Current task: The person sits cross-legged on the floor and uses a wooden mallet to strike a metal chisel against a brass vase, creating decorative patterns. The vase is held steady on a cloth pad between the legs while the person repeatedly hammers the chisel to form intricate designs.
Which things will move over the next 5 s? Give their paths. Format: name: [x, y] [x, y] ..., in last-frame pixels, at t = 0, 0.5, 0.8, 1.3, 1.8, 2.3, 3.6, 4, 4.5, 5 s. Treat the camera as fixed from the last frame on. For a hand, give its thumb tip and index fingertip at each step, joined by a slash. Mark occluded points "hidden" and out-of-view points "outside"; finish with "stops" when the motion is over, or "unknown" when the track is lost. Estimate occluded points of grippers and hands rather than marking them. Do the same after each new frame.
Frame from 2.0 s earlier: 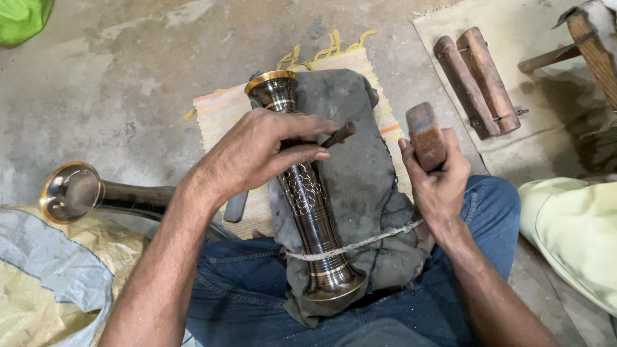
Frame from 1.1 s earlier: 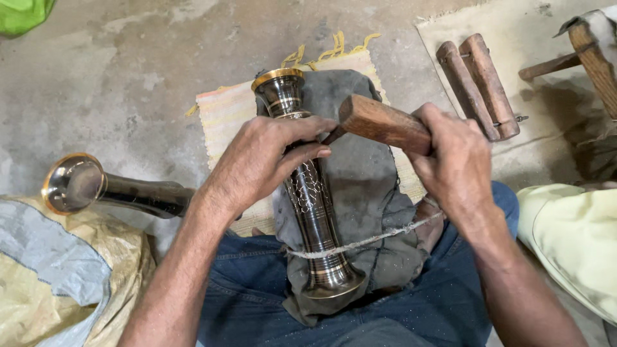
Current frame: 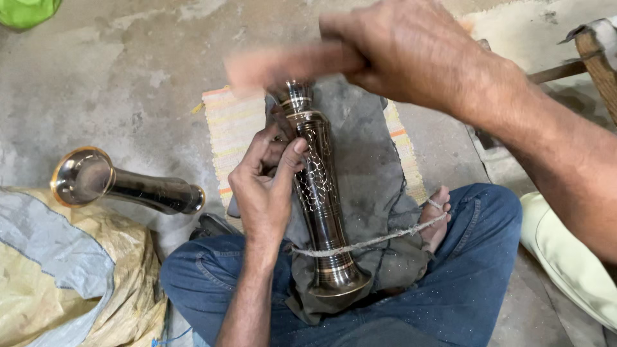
wooden mallet stick: [333, 58] [317, 75] [307, 91] [365, 73] [373, 97] [336, 69] [364, 140] [349, 96] [387, 96] [387, 110]
small metal chisel: [287, 131] [278, 149] [277, 160] [304, 127] [313, 134] [286, 138] [293, 153] [289, 159] [308, 147] [332, 141]
left hand: [300, 144]/[283, 122] [292, 151]/[270, 136] [288, 159]/[271, 159] [311, 144]/[306, 116] [317, 151]/[305, 123] [298, 150]/[278, 130] [303, 162]/[282, 144] [304, 164]/[280, 155] [318, 156]/[305, 135] [332, 163]/[324, 133]
right hand: [347, 68]/[342, 45] [331, 60]/[327, 54] [317, 68]/[299, 58] [370, 85]/[378, 58] [392, 113]/[392, 85] [347, 79]/[349, 56] [380, 149]/[372, 130] [364, 100]/[361, 72] [388, 99]/[394, 77] [393, 138]/[403, 132]

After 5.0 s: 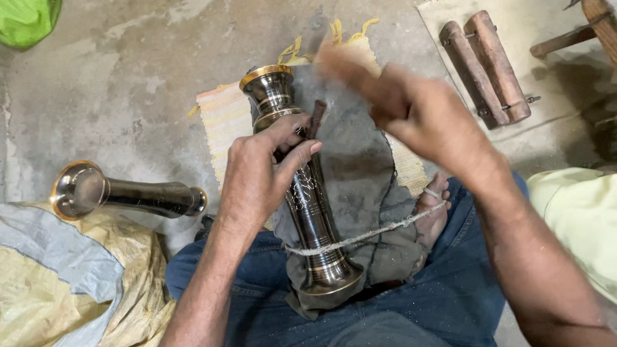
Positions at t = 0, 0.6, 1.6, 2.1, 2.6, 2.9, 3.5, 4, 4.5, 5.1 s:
wooden mallet stick: [374, 87] [407, 123] [422, 127] [393, 139] [424, 127] [380, 119] [333, 79] [274, 30] [264, 76] [281, 44]
small metal chisel: [313, 127] [330, 138] [324, 132] [333, 151] [331, 147] [312, 137] [282, 134] [244, 174] [264, 140] [266, 133]
engraved dark brass vase: [302, 184] [302, 184] [302, 184] [302, 184] [302, 184] [302, 184] [302, 184] [316, 164] [289, 178] [289, 178]
left hand: [315, 150]/[305, 119] [328, 156]/[328, 126] [316, 154]/[317, 124] [322, 169]/[334, 143] [325, 164]/[331, 136] [315, 155]/[307, 123] [291, 147]/[279, 131] [252, 171]/[249, 166] [268, 138]/[249, 127] [276, 134]/[257, 117]
right hand: [383, 117]/[392, 110] [387, 140]/[412, 138] [403, 141]/[424, 139] [397, 143]/[406, 132] [399, 139]/[417, 127] [391, 137]/[396, 120] [348, 90]/[337, 62] [274, 71]/[292, 35] [285, 77]/[263, 56] [289, 23]/[284, 18]

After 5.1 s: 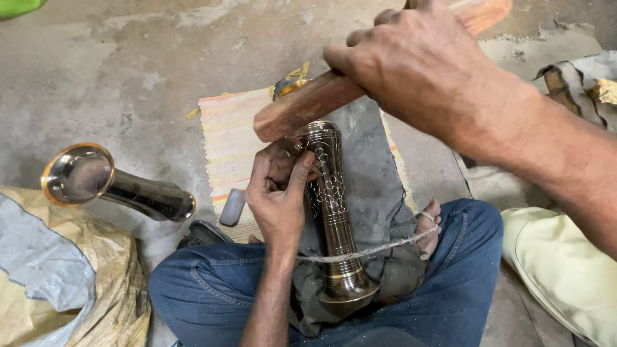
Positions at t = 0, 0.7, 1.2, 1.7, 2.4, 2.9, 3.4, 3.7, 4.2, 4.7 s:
wooden mallet stick: [347, 84] [424, 118] [414, 179] [373, 130] [288, 106] [307, 95] [400, 109] [426, 111] [417, 167] [361, 114]
small metal chisel: [297, 156] [349, 152] [358, 188] [288, 162] [287, 170] [294, 168] [325, 158] [347, 159] [356, 185] [296, 163]
left hand: [308, 159]/[289, 140] [347, 173]/[344, 140] [353, 201]/[366, 172] [301, 167]/[286, 150] [295, 168]/[278, 164] [308, 170]/[290, 158] [335, 171]/[322, 144] [346, 179]/[340, 147] [353, 200]/[363, 175] [307, 174]/[296, 150]
right hand: [358, 69]/[357, 64] [410, 148]/[426, 135] [422, 182]/[434, 172] [387, 124]/[376, 114] [323, 86]/[302, 71] [331, 91]/[301, 67] [412, 110]/[409, 92] [420, 148]/[425, 127] [427, 169]/[433, 160] [376, 123]/[377, 101]

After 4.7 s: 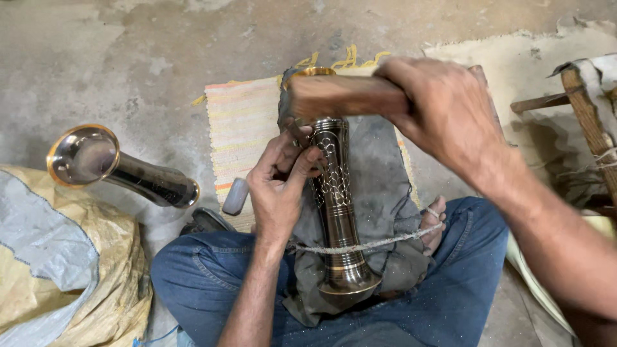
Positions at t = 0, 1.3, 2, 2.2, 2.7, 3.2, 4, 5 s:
wooden mallet stick: [371, 96] [422, 102] [428, 157] [397, 125] [345, 71] [320, 56] [327, 91] [368, 89]
small metal chisel: [303, 142] [350, 143] [329, 148] [299, 147] [296, 149] [300, 135] [295, 157] [305, 151]
left hand: [314, 154]/[304, 129] [346, 166]/[343, 135] [329, 168]/[328, 143] [311, 158]/[303, 136] [304, 152]/[293, 139] [313, 148]/[299, 124] [307, 159]/[288, 158] [318, 152]/[300, 153]
right hand: [386, 106]/[388, 83] [430, 137]/[437, 124] [419, 168]/[434, 156] [400, 133]/[403, 119] [360, 56]/[354, 46] [340, 70]/[328, 39] [363, 78]/[338, 47] [388, 75]/[387, 60]

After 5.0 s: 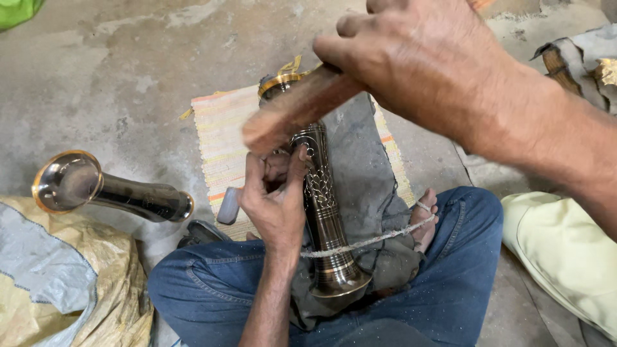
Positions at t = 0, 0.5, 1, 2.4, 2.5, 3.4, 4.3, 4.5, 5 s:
wooden mallet stick: [337, 85] [348, 71] [373, 68] [378, 293] [376, 285] [322, 36] [397, 133] [396, 157] [425, 170]
small metal chisel: [289, 152] [297, 145] [318, 132] [258, 132] [270, 139] [289, 142] [343, 139] [346, 154] [352, 172]
left hand: [302, 152]/[285, 155] [308, 154]/[285, 136] [322, 150]/[306, 124] [269, 133]/[260, 115] [283, 142]/[273, 125] [303, 143]/[283, 136] [341, 157]/[340, 126] [343, 171]/[350, 142] [341, 186]/[355, 164]
right hand: [355, 69]/[351, 54] [362, 82]/[368, 57] [381, 99]/[392, 73] [376, 299]/[351, 284] [362, 301]/[338, 289] [338, 53]/[334, 26] [405, 151]/[411, 140] [401, 173]/[413, 161] [408, 188]/[420, 180]

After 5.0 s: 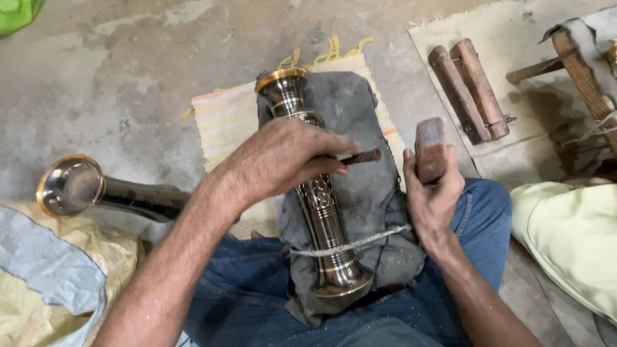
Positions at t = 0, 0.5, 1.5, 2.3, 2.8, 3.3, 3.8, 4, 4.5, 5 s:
wooden mallet stick: [431, 154] [406, 170] [403, 163] [374, 111] [359, 59] [391, 103] [420, 133] [437, 145] [418, 148] [443, 146]
small metal chisel: [351, 160] [350, 173] [349, 159] [291, 130] [297, 125] [332, 122] [352, 135] [356, 148] [343, 134] [350, 148]
left hand: [340, 175]/[353, 152] [335, 185]/[352, 168] [336, 174]/[349, 151] [307, 139]/[287, 130] [312, 137]/[290, 119] [337, 138]/[325, 109] [350, 154]/[355, 125] [344, 166]/[355, 141] [337, 151]/[345, 120] [340, 164]/[353, 138]
right hand: [414, 174]/[425, 165] [415, 168]/[427, 160] [410, 164]/[425, 153] [386, 112]/[380, 95] [379, 66]/[378, 38] [407, 122]/[411, 103] [395, 167]/[406, 155] [403, 164]/[418, 151] [404, 159]/[422, 149] [406, 154]/[422, 151]

